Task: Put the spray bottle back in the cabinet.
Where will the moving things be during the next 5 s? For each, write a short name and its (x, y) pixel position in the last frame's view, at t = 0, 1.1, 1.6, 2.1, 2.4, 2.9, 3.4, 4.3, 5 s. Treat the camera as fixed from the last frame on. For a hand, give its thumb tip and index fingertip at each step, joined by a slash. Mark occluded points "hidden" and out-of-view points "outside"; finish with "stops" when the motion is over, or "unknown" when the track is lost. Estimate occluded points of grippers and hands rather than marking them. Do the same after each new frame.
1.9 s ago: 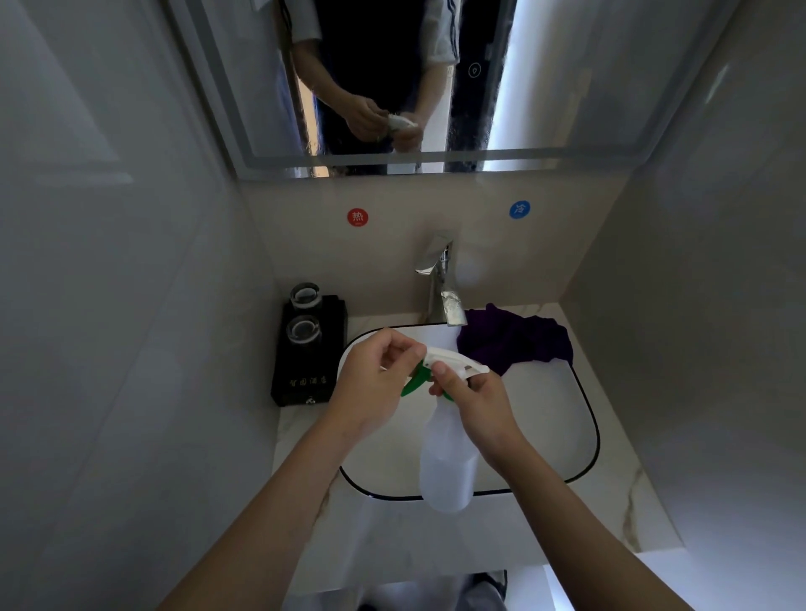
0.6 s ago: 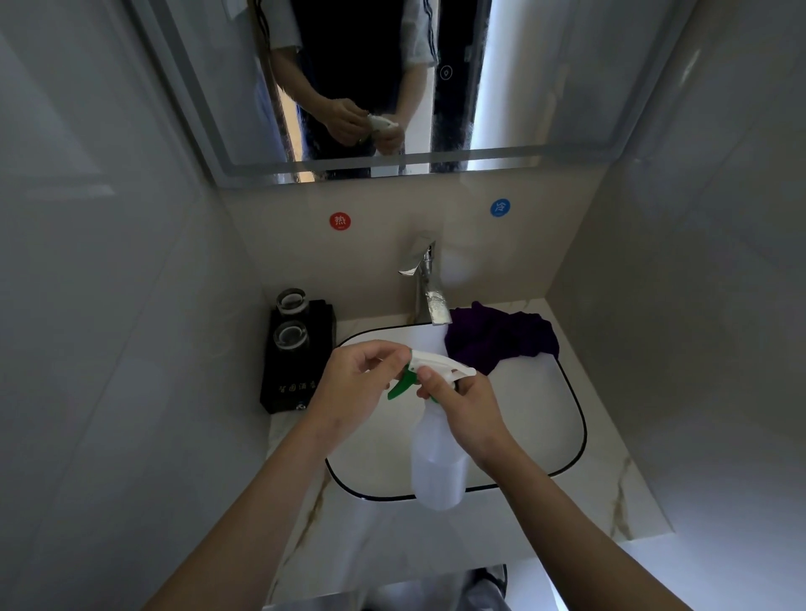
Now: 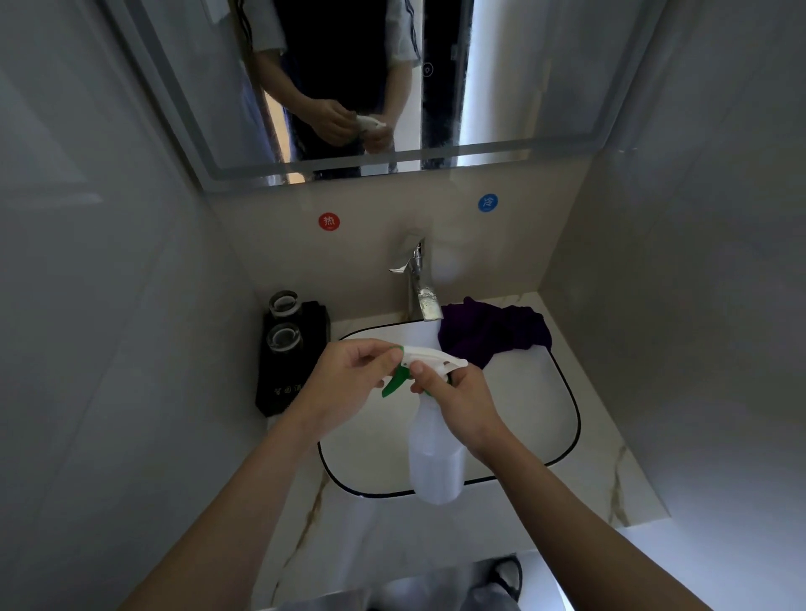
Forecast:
white spray bottle with green trigger: (435, 436) (484, 432) (494, 429) (489, 426) (503, 426) (619, 553) outside outside (488, 584)
left hand: (395, 351)/(409, 352) (428, 347)/(438, 357) (439, 353)/(441, 358) (438, 353)/(442, 347) (463, 449)/(470, 413) (614, 587)/(599, 506) outside outside (484, 600)/(481, 569)
right hand: (413, 362)/(406, 370) (442, 357)/(450, 380) (445, 353)/(461, 383) (454, 354)/(454, 368) (508, 397)/(510, 411) (677, 523)/(666, 545) outside outside (524, 582)/(512, 584)

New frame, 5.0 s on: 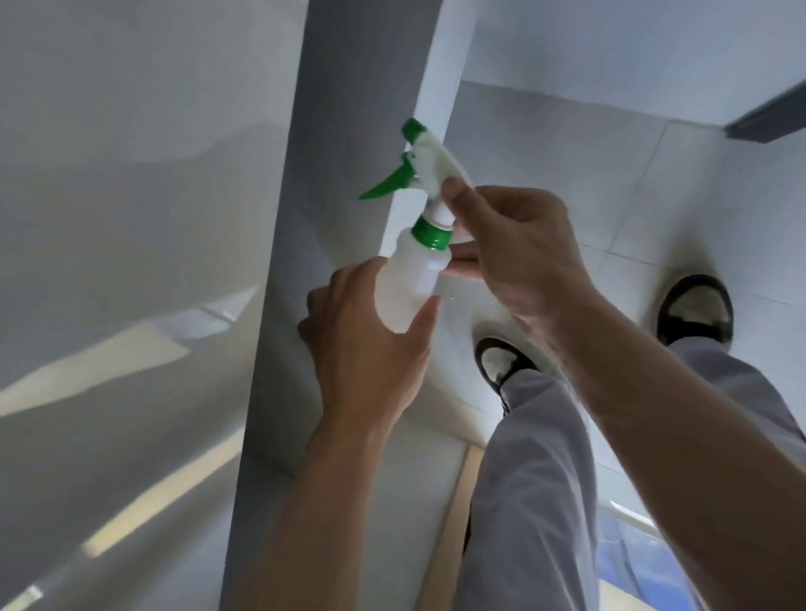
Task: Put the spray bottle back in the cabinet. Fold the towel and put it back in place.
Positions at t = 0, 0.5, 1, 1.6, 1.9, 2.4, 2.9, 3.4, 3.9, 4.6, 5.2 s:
white spray bottle with green trigger: (408, 277) (346, 171) (332, 158) (335, 154) hidden hidden hidden hidden hidden hidden hidden
left hand: (438, 299)/(392, 265) (373, 240)/(315, 208) (334, 196)/(325, 187) (413, 257)/(382, 230) (443, 262)/(395, 217) unknown
right hand: (445, 185)/(434, 221) (282, 22)/(295, 43) (352, 136)/(300, 88) (509, 242)/(471, 224) (629, 266)/(579, 225) unknown

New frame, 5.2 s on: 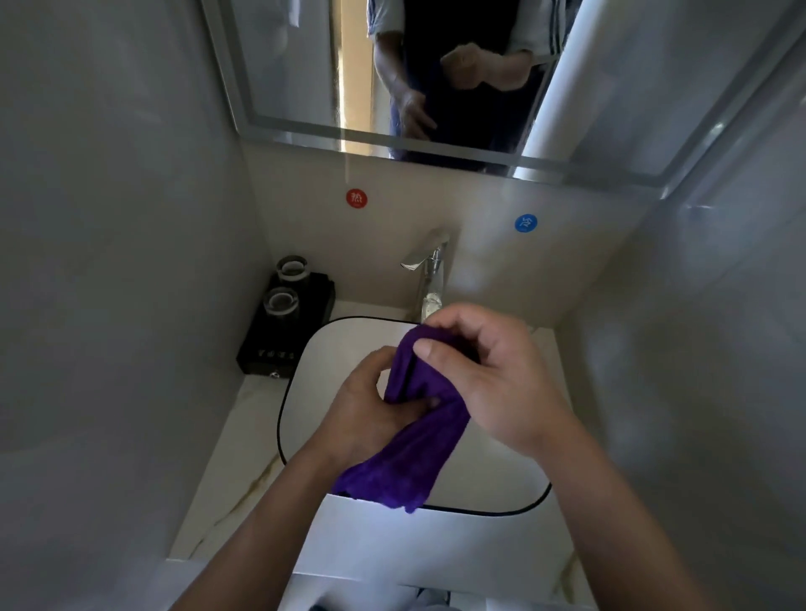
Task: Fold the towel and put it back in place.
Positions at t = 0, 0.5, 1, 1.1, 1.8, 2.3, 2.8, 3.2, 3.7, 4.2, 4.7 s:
purple towel: (413, 428) (395, 431) (379, 388) (376, 374) (362, 385) (331, 371) (339, 395) (384, 410) (399, 363) (415, 357) (416, 321)
left hand: (436, 400)/(421, 355) (365, 349)/(404, 381) (374, 312)/(401, 302) (376, 284)/(408, 275) (340, 354)/(390, 271) (271, 336)/(303, 261) (254, 351)/(305, 314) (244, 347)/(276, 342) (265, 222)/(256, 184) (244, 229)/(309, 193) (273, 160)/(293, 126)
right hand: (417, 343)/(416, 345) (379, 367)/(377, 364) (450, 433)/(433, 435) (450, 430)/(436, 434) (374, 440)/(353, 460) (417, 407)/(413, 435) (469, 394)/(456, 394) (519, 347)/(529, 350) (564, 336)/(567, 295) (590, 353)/(563, 293) (618, 302)/(598, 286)

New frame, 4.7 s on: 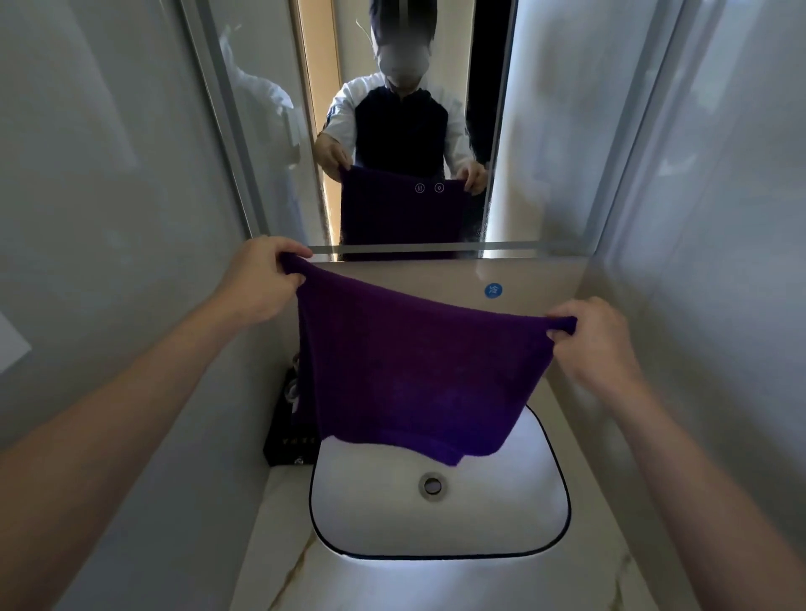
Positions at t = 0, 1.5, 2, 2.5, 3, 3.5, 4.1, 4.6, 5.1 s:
purple towel: (416, 372) (430, 412) (428, 421) (414, 369) (407, 400) (434, 306) (427, 439) (427, 427) (427, 319)
left hand: (299, 276)/(310, 252) (329, 321)/(344, 326) (422, 321)/(441, 322) (400, 309)/(419, 310) (365, 307)/(379, 311) (355, 172)/(384, 195) (400, 391)/(406, 382) (397, 406)/(362, 344) (392, 270)/(396, 266)
right hand: (559, 331)/(542, 322) (552, 341)/(539, 346) (443, 326)/(436, 335) (470, 342)/(455, 321) (482, 361)/(479, 354) (514, 207)/(523, 198) (473, 397)/(465, 391) (471, 401)/(467, 369) (485, 265)/(484, 266)

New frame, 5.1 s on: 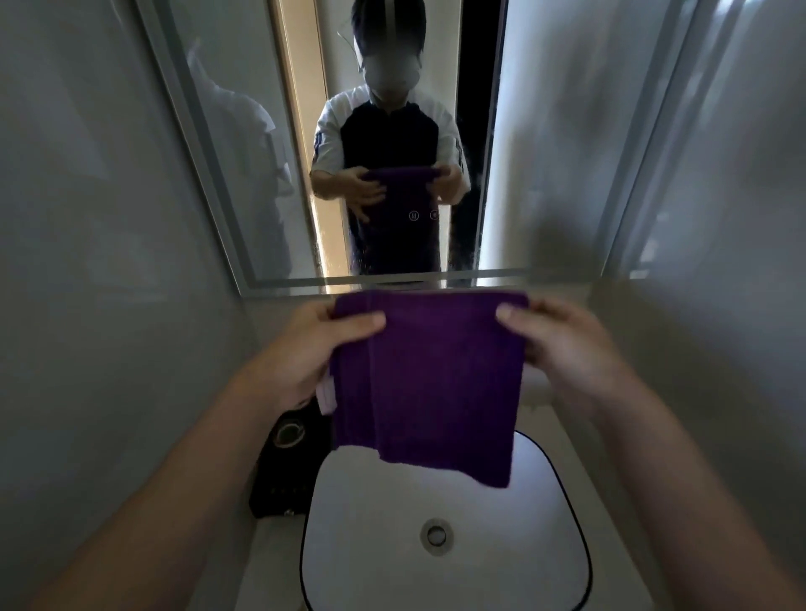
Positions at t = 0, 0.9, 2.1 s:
purple towel: (428, 378) (309, 568) outside
left hand: (386, 326)/(391, 316) (269, 599)/(296, 529) (278, 560)/(276, 527)
right hand: (493, 316)/(490, 313) (348, 573)/(328, 515) (312, 600)/(286, 593)

